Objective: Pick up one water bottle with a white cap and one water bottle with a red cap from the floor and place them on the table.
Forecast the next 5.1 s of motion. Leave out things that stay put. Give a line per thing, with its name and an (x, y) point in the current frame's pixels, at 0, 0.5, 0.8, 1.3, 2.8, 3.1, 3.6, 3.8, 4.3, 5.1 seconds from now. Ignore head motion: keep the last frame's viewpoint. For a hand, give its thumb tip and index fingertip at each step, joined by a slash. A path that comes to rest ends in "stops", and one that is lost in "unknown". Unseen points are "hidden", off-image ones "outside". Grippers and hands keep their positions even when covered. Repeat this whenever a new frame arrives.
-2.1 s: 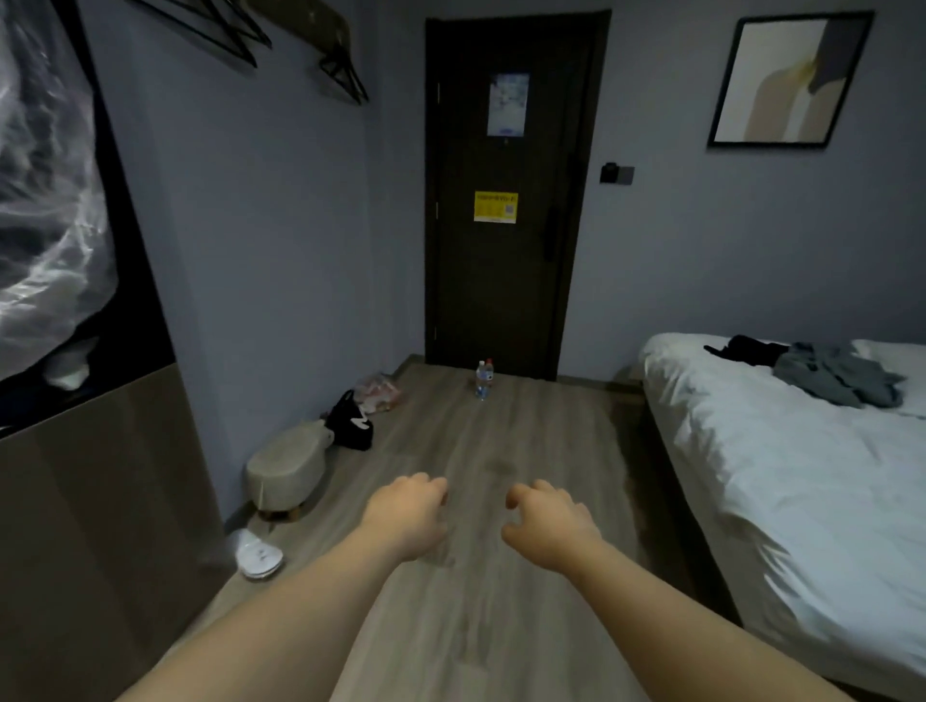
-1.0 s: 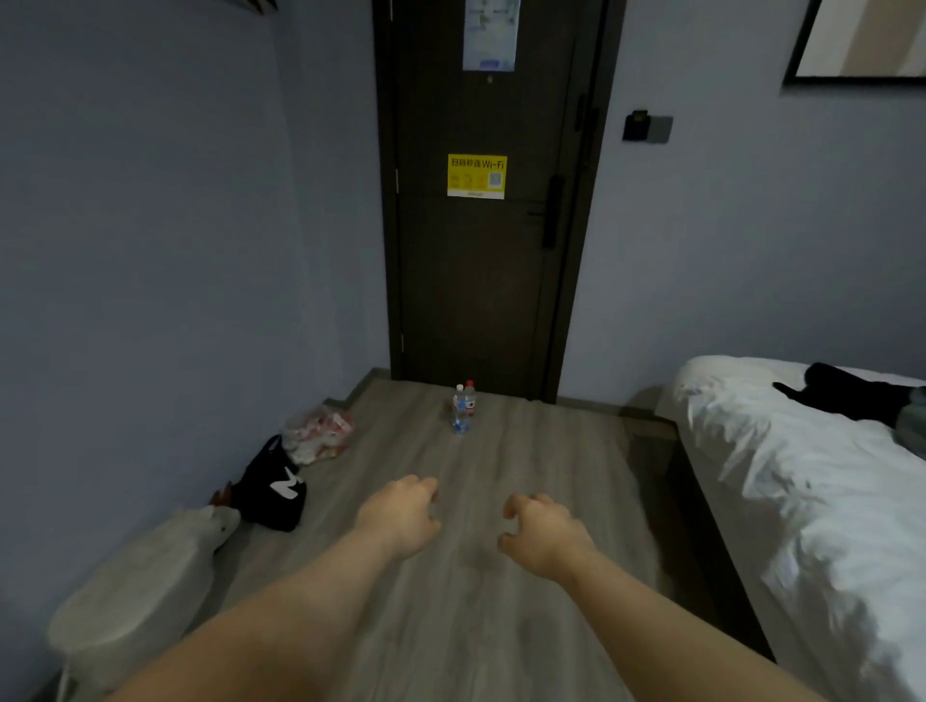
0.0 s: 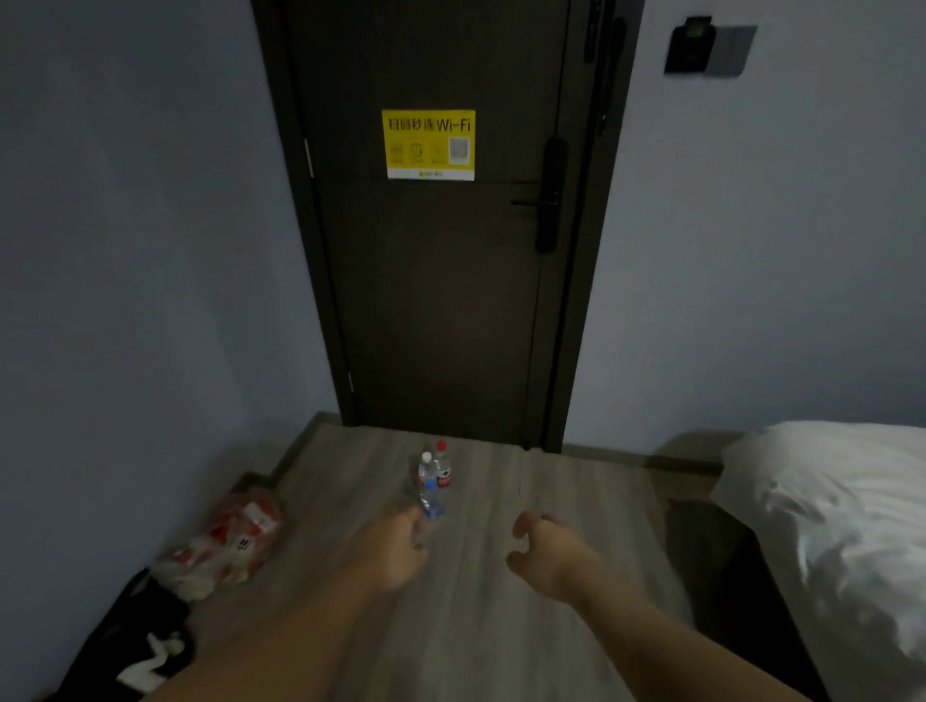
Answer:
white-capped clear water bottle: (427, 470) (427, 470) (427, 470) (427, 470) (432, 468) (430, 470) (428, 473) (429, 477) (398, 454) (333, 356)
red-capped water bottle with red label: (443, 465) (443, 465) (443, 465) (443, 465) (440, 465) (442, 464) (442, 470) (440, 471) (426, 438) (365, 322)
left hand: (424, 548)/(426, 529) (411, 416)/(409, 417) (401, 387)/(397, 392) (412, 373)/(404, 381) (440, 459)/(427, 458) (433, 461)/(422, 459) (436, 462)/(417, 460) (437, 468)/(421, 465) (409, 438)/(389, 445) (345, 334)/(327, 339)
right hand: (506, 551)/(513, 527) (471, 428)/(476, 421) (450, 391)/(454, 388) (449, 373)/(451, 377) (436, 458)/(432, 450) (436, 458)/(433, 452) (437, 465)/(435, 457) (433, 467)/(434, 459) (418, 435)/(423, 426) (358, 322)/(359, 305)

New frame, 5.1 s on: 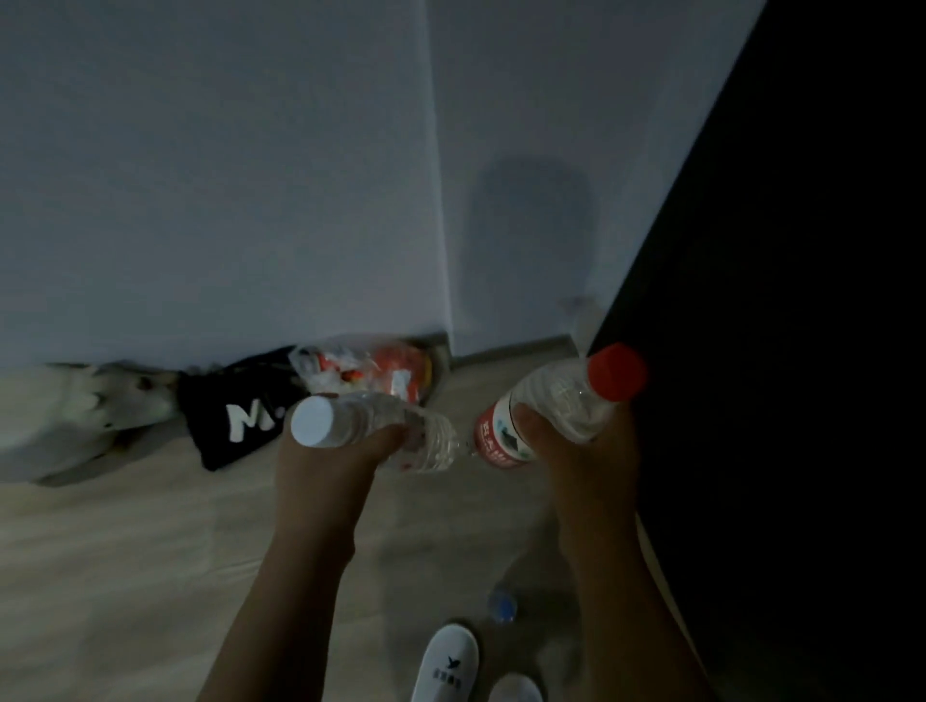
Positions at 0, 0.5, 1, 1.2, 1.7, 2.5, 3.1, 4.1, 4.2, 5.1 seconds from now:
white-capped clear water bottle: (380, 430) outside hidden hidden hidden hidden hidden hidden hidden hidden
red-capped water bottle with red label: (553, 410) (366, 522) outside hidden hidden hidden hidden hidden hidden hidden
left hand: (414, 427)/(372, 401) outside unknown
right hand: (506, 413)/(575, 366) (255, 589)/(328, 460) unknown

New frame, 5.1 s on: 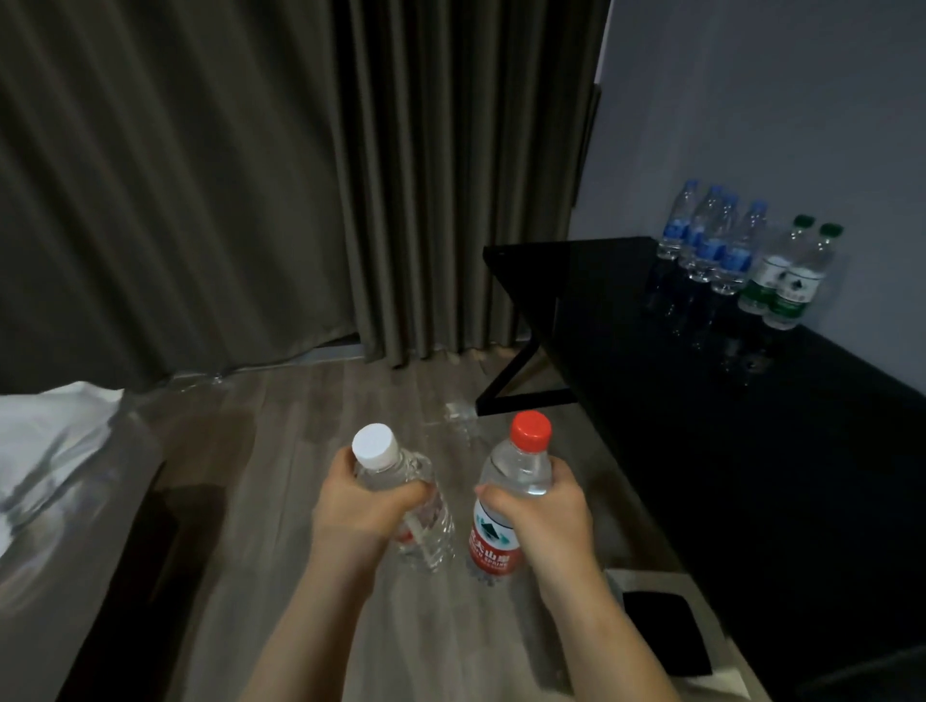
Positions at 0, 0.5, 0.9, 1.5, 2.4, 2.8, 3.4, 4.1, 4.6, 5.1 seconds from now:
white-capped clear water bottle: (405, 496) (466, 323) (530, 281) (653, 288) (678, 294) (689, 298) (731, 300) (821, 299) (850, 293) (853, 296)
red-capped water bottle with red label: (508, 496) (518, 336) (582, 298) (714, 303) (730, 314) (732, 323) (768, 326) (852, 315) (886, 316) (888, 317)
left hand: (431, 491)/(394, 450) (483, 319)/(464, 296) (544, 279)/(536, 259) (669, 285)/(661, 266) (678, 318)/(677, 284) (688, 320)/(682, 297) (729, 322)/(721, 301) (812, 318)/(814, 296) (834, 316)/(848, 293) (836, 319)/(849, 300)
right hand: (474, 491)/(506, 466) (504, 332)/(530, 322) (571, 293)/(601, 289) (701, 294)/(739, 296) (687, 337)/(729, 322) (695, 332)/(738, 333) (730, 335)/(773, 337) (811, 322)/(857, 327) (838, 326)/(888, 330) (839, 326)/(892, 332)

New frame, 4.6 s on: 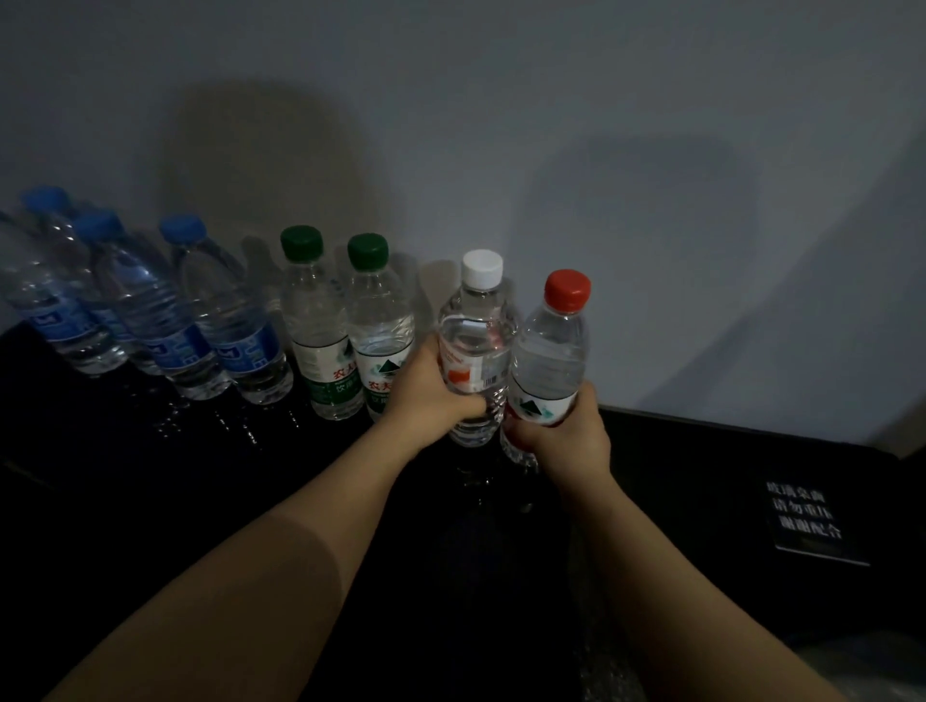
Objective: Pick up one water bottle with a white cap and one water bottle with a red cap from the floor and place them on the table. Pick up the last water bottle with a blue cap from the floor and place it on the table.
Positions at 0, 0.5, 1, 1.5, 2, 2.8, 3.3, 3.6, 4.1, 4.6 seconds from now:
left hand: (487, 403)/(469, 346) (492, 405)/(472, 348) (474, 470)/(469, 390) (403, 679)/(398, 568) unknown
right hand: (504, 416)/(549, 373) (503, 413)/(551, 370) (509, 498)/(545, 426) outside/(543, 581) unknown

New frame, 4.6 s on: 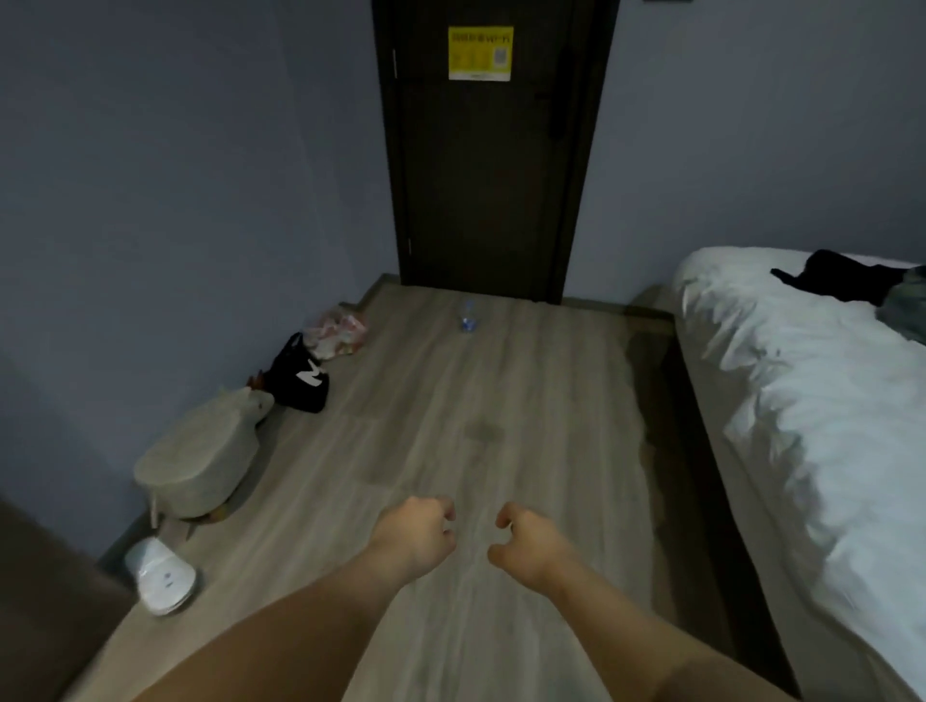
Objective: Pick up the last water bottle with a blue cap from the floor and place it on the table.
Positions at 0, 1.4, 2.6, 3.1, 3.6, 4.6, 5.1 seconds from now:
blue-capped water bottle with blue label: (467, 317) (467, 317) (467, 317) (467, 317) (467, 317) (429, 264) (399, 186)
left hand: (450, 527)/(452, 510) (465, 250)/(465, 252) (455, 219)/(452, 223) (459, 254)/(455, 258) (460, 299)/(458, 303) (427, 272)/(419, 277) (391, 185)/(395, 182)
right hand: (487, 548)/(496, 521) (485, 246)/(488, 249) (477, 223)/(478, 227) (476, 257)/(477, 262) (469, 300)/(469, 302) (428, 253)/(430, 251) (406, 167)/(409, 163)

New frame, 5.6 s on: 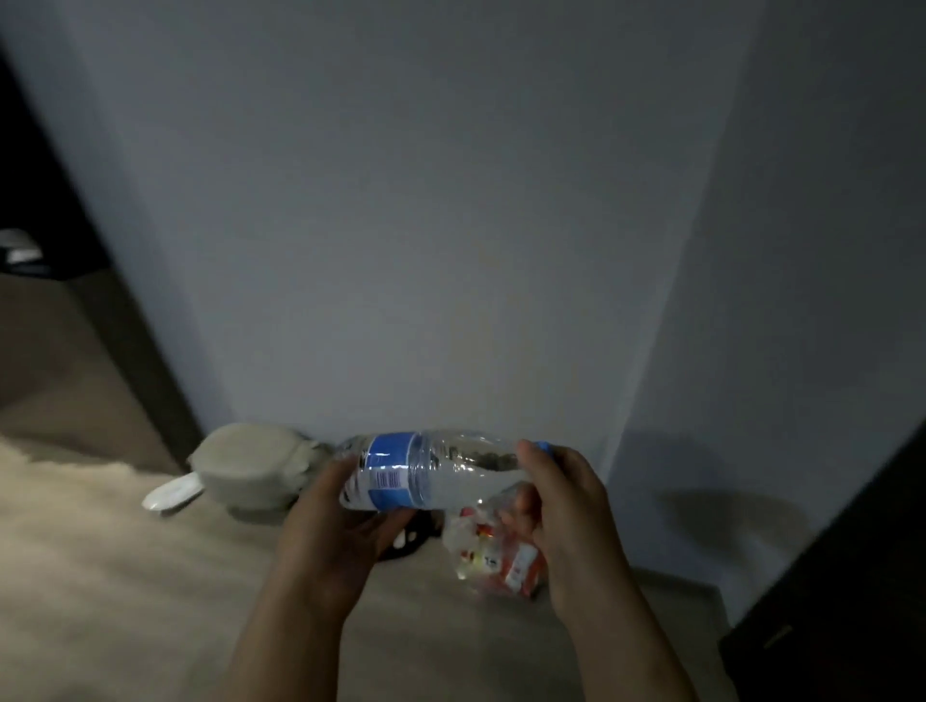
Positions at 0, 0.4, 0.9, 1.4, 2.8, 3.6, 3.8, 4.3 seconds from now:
blue-capped water bottle with blue label: (438, 469) (171, 593) outside outside outside outside outside outside
left hand: (367, 455)/(383, 457) (75, 603)/(87, 604) outside outside outside outside outside outside
right hand: (514, 440)/(514, 455) (254, 531)/(261, 536) outside outside outside outside outside outside

